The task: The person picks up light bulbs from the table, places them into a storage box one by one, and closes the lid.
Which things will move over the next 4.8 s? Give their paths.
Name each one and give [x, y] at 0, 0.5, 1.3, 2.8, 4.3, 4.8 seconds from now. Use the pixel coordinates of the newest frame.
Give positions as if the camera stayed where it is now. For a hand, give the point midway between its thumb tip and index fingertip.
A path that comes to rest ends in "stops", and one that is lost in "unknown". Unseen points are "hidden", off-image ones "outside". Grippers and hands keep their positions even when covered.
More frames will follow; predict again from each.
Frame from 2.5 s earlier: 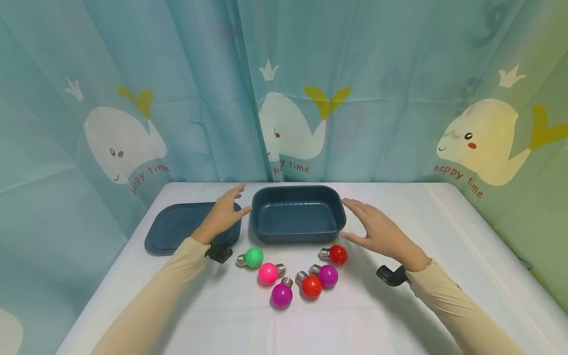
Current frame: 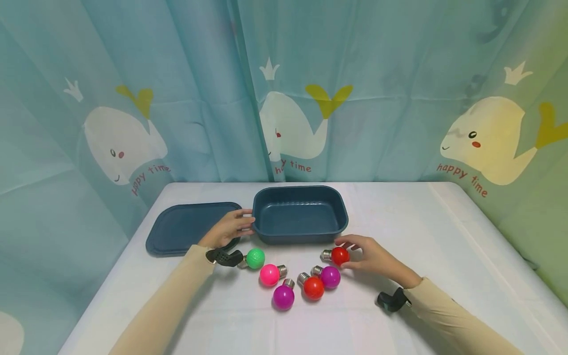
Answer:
red light bulb: [337, 255] [338, 255] [339, 255] [347, 235] [308, 194] [296, 189]
right hand: [337, 256] [338, 258] [339, 258] [349, 239] [310, 196] [297, 191]

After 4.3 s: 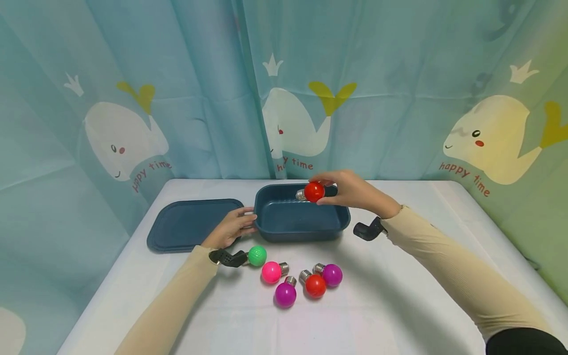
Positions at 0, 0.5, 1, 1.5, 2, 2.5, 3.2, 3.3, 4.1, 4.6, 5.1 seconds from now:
red light bulb: [311, 192] [298, 187] [286, 185] [282, 188] [279, 194] [276, 198] [275, 203] stops
right hand: [313, 195] [299, 189] [287, 186] [282, 189] [278, 194] [275, 199] [276, 203] stops

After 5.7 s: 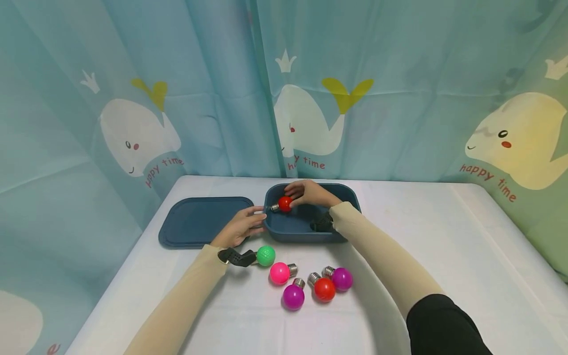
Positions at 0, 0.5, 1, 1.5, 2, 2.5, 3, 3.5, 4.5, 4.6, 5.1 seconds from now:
right hand: [287, 199] [288, 194] [290, 193] [293, 200] [302, 213] [317, 230] [331, 246] [342, 258] [339, 274] [339, 275] [337, 278]

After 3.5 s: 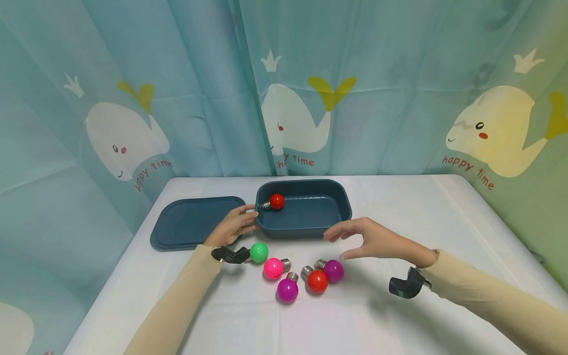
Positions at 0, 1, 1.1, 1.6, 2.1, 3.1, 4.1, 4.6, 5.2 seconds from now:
right hand: [331, 250] [330, 266] [329, 267] [328, 270] [328, 270] [330, 267] [325, 271] [326, 271] [328, 264]

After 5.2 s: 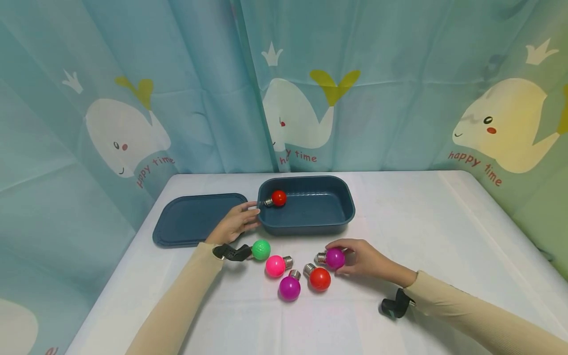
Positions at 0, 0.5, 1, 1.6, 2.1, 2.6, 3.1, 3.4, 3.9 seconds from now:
purple light bulb: [332, 258] [333, 255] [333, 254] [337, 247] [340, 241] [341, 233] [340, 225] [338, 217] [329, 201]
right hand: [331, 262] [332, 259] [332, 258] [337, 251] [341, 244] [342, 237] [340, 228] [339, 220] [330, 204]

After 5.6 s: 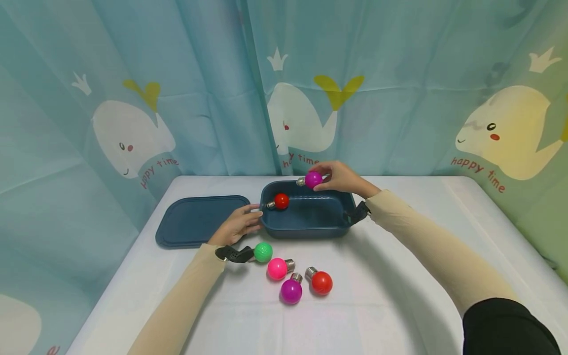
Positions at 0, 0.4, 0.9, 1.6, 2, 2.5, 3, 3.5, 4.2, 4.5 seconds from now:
purple light bulb: [311, 180] [307, 180] [306, 185] [304, 193] [304, 197] stops
right hand: [311, 181] [308, 182] [306, 187] [304, 194] [304, 197] [304, 199] [305, 199] [304, 200] [307, 198] [310, 197]

